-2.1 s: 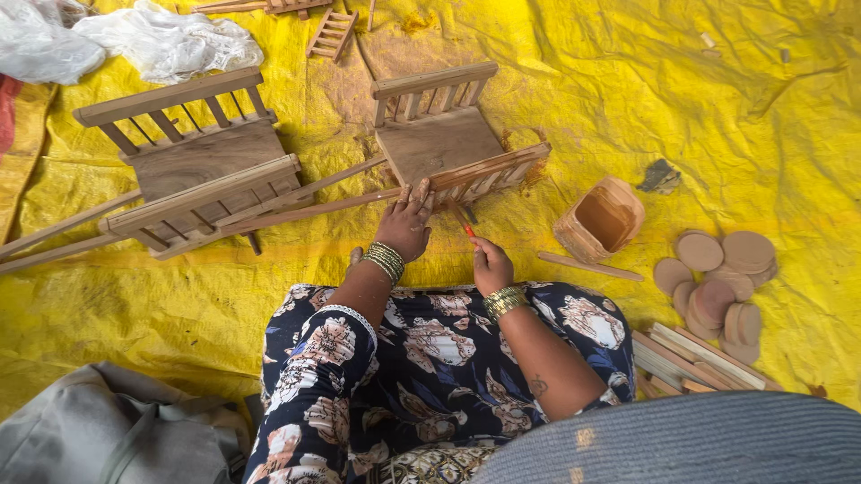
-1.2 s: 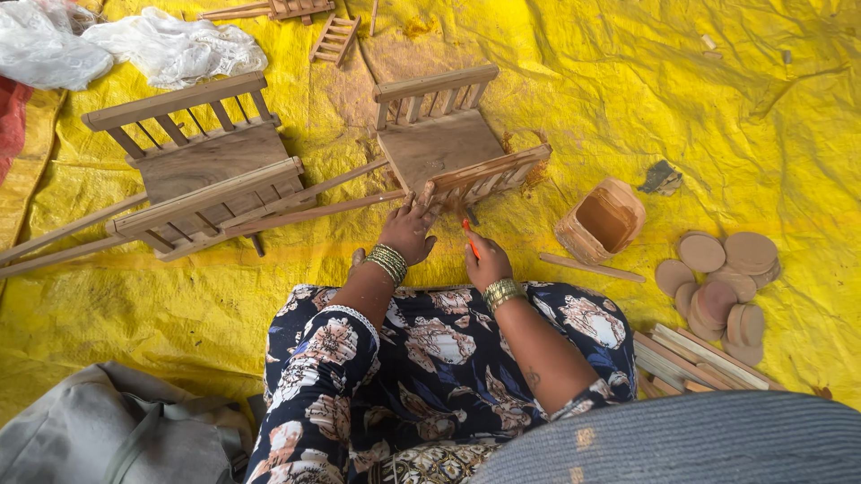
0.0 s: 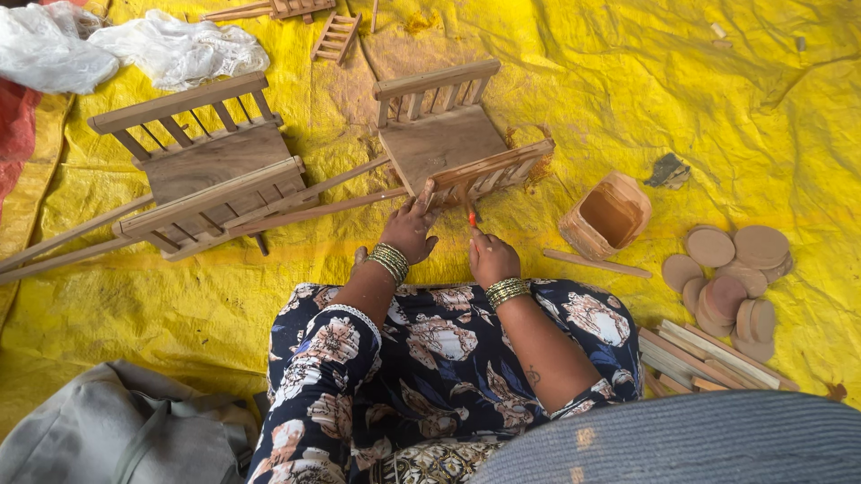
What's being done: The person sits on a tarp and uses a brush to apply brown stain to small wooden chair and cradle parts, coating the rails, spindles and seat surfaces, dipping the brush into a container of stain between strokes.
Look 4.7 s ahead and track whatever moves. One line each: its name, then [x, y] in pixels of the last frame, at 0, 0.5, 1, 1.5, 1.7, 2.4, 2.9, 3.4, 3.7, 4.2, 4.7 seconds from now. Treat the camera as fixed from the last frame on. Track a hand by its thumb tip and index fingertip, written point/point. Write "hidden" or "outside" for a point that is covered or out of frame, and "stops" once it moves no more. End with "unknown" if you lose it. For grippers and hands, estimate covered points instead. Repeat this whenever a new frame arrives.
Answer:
orange-handled paintbrush: [471, 214] [473, 214] [470, 217] [479, 218] [468, 216] [474, 218] [479, 213] [498, 206] [499, 211] [486, 212] [501, 202]
right hand: [471, 242]/[471, 227] [473, 243]/[473, 229] [468, 237]/[469, 223] [474, 238]/[476, 221] [466, 239]/[466, 223] [472, 236]/[473, 220] [481, 222]/[481, 209] [504, 206]/[501, 199] [505, 210]/[504, 205] [493, 215]/[492, 207] [508, 203]/[505, 198]

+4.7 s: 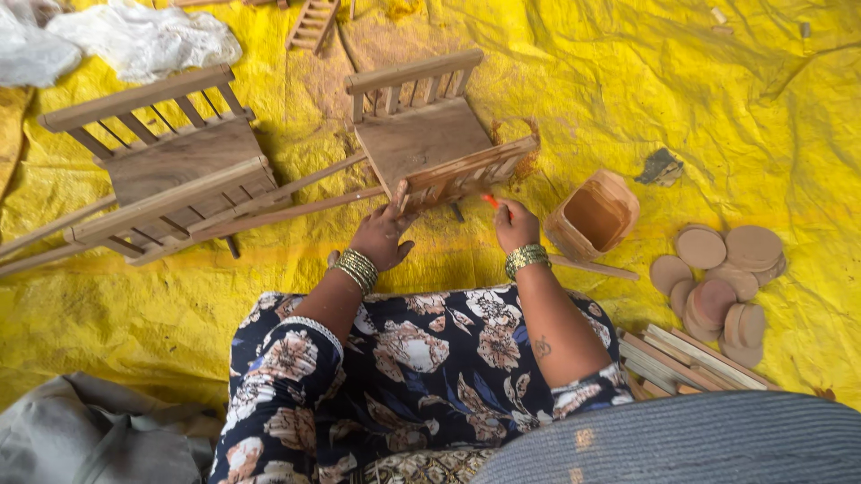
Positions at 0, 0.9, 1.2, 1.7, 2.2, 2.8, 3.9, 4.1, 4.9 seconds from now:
right hand: [496, 198]/[493, 193] [490, 208]/[492, 204] [490, 215]/[490, 208] [499, 214]/[499, 203] [510, 207]/[509, 191] [508, 209]/[507, 195] [492, 226]/[494, 200] stops

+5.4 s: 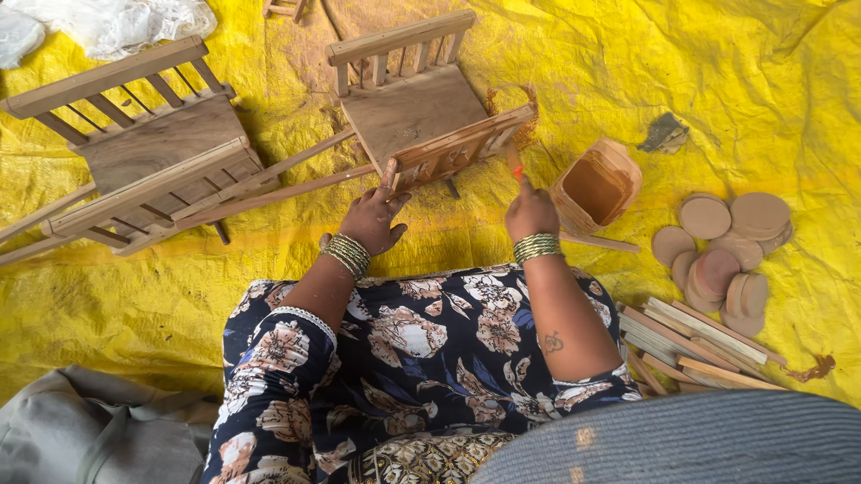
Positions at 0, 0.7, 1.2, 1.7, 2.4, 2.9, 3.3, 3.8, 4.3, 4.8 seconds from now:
orange-handled paintbrush: [517, 168] [498, 180] [508, 160] [509, 166] [509, 164] [506, 165] [538, 152] [509, 162] [501, 174] [513, 166]
right hand: [517, 195]/[522, 170] [505, 188]/[504, 174] [512, 168]/[510, 154] [511, 172]/[508, 158] [514, 172]/[511, 157] [513, 179]/[502, 159] [532, 174]/[549, 146] [503, 173]/[509, 153] [498, 176]/[497, 163] [511, 172]/[516, 147]

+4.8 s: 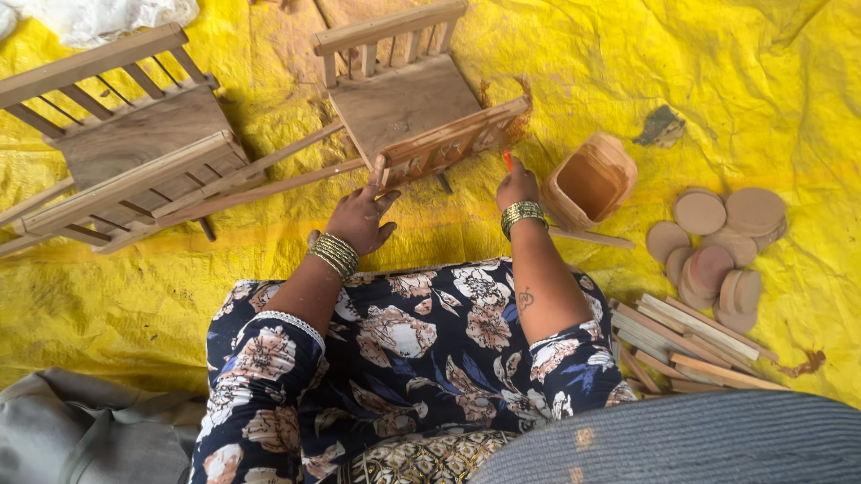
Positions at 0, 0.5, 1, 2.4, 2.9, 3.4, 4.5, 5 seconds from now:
orange-handled paintbrush: [507, 159] [505, 159] [498, 154] [505, 158] [498, 149] [515, 150] [522, 155] [525, 149]
right hand: [505, 165]/[510, 140] [500, 176]/[503, 151] [495, 172]/[497, 142] [502, 158]/[504, 153] [491, 161]/[504, 139] [513, 162]/[523, 141] [516, 165]/[528, 148] [525, 157]/[529, 141]

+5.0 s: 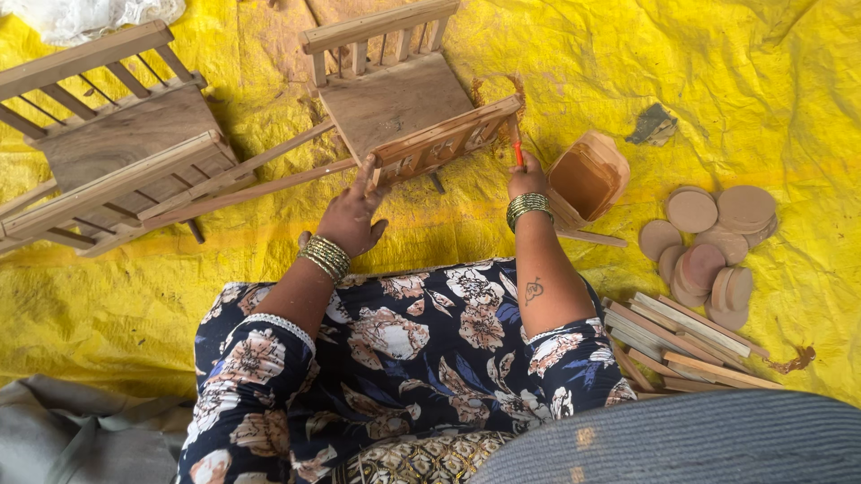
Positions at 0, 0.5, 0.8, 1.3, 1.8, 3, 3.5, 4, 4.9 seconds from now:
orange-handled paintbrush: [518, 148] [511, 160] [511, 173] [517, 161] [521, 137] [522, 159] [521, 150] [506, 160] [504, 164]
left hand: [390, 224]/[391, 186] [385, 169]/[377, 149] [374, 181]/[370, 167] [348, 197]/[344, 182] [348, 192]/[340, 176] [350, 199]/[343, 180] [350, 200]/[345, 183] [352, 199]/[348, 180] [363, 196]/[356, 177]
right hand: [518, 155]/[522, 139] [510, 170]/[513, 156] [521, 187]/[516, 174] [526, 176]/[526, 168] [532, 145]/[525, 135] [541, 167]/[534, 162] [535, 158]/[526, 155] [523, 172]/[514, 165] [521, 183]/[513, 165]

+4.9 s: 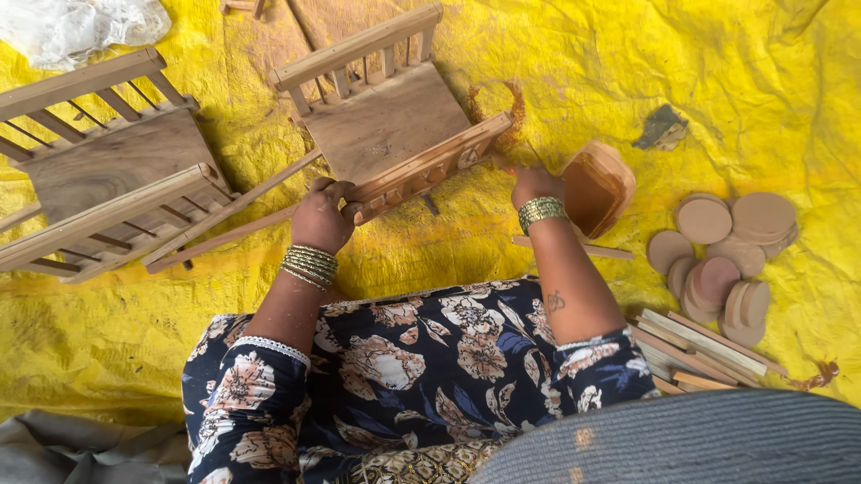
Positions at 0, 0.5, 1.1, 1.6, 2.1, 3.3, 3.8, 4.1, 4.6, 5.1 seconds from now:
orange-handled paintbrush: [507, 167] [510, 173] [507, 174] [500, 182] [501, 186] [503, 172] [502, 167] [512, 180] [508, 182] [520, 181]
left hand: [361, 207]/[353, 188] [369, 200]/[362, 183] [383, 194]/[375, 174] [384, 195]/[379, 176] stops
right hand: [526, 186]/[517, 167] [518, 195]/[518, 177] [516, 201]/[513, 176] [518, 210]/[498, 175] [515, 211]/[506, 186] [514, 188]/[504, 173] [511, 183]/[496, 167] [525, 192]/[514, 178] [523, 202]/[515, 184] [531, 190]/[526, 183]

